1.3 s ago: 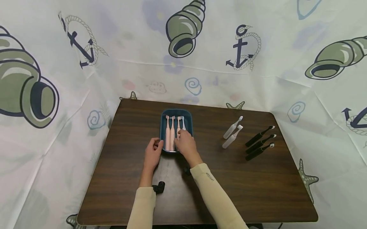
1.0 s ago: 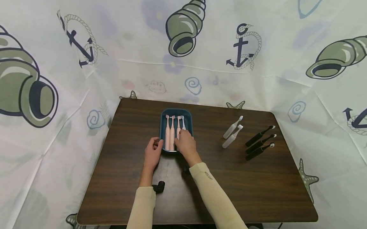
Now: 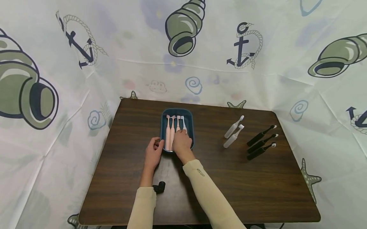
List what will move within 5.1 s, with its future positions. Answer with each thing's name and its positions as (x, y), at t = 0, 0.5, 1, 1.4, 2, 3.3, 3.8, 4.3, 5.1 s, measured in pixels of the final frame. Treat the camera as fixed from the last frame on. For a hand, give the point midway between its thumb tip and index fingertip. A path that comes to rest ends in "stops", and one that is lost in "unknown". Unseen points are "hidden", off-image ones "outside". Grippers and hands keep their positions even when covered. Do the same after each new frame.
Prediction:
pink electric toothbrush: (178, 133) (177, 133) (176, 131) (177, 127) (187, 112) (202, 111) (206, 113) stops
right hand: (173, 135) (172, 135) (171, 136) (172, 131) (181, 116) (196, 113) (200, 115) (200, 116) (203, 120)

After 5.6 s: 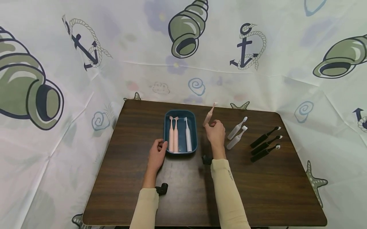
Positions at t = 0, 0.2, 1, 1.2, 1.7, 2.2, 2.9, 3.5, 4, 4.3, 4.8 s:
pink electric toothbrush: (175, 135) (175, 135) (175, 135) (175, 135) (175, 135) (176, 134) (175, 132) (176, 127) (177, 123) (178, 119) (181, 117)
right hand: (205, 122) (200, 123) (172, 137) (170, 138) (171, 139) (170, 136) (170, 134) (171, 128) (172, 124) (173, 121) (177, 119)

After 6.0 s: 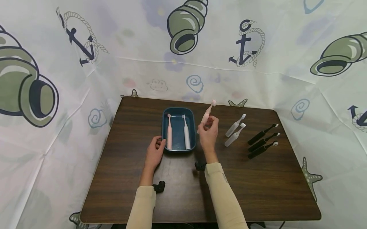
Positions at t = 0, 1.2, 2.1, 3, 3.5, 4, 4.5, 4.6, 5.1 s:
pink electric toothbrush: (205, 118) (208, 122) (208, 124) stops
right hand: (200, 120) (203, 124) (202, 126) (204, 127) (205, 128) (195, 130) (176, 124) (173, 124) (168, 129)

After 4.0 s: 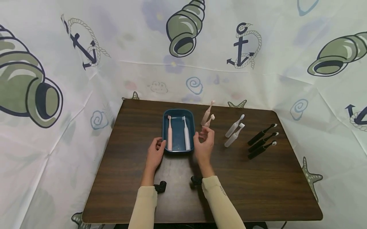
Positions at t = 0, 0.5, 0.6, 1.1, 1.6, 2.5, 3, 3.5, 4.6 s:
pink electric toothbrush: (170, 133) (170, 133) (170, 133) (170, 133) (169, 132) (170, 132) (170, 132) (172, 130) (180, 121)
right hand: (194, 130) (176, 125) (173, 125) (168, 130) (168, 133) (166, 134) (166, 135) (167, 132) (175, 124)

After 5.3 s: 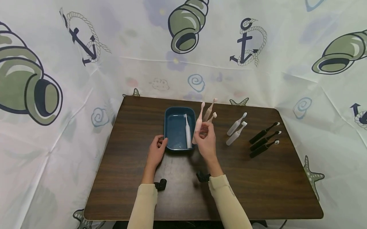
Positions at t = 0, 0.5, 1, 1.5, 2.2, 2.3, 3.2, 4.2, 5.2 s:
pink electric toothbrush: (198, 125) (207, 129) (209, 134) stops
right hand: (193, 128) (202, 131) (203, 136) (202, 137) (201, 137) (201, 137) (213, 130) (191, 124) (179, 130)

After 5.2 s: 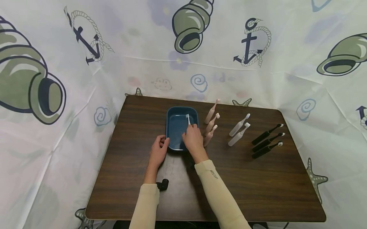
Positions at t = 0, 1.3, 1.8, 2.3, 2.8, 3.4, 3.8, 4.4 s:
white electric toothbrush: (190, 131) (188, 131) (184, 130) (183, 127) (183, 124) (185, 123) (190, 129) (205, 130)
right hand: (181, 131) (183, 132) (181, 134) (180, 131) (178, 127) (180, 127) (186, 132) (201, 134)

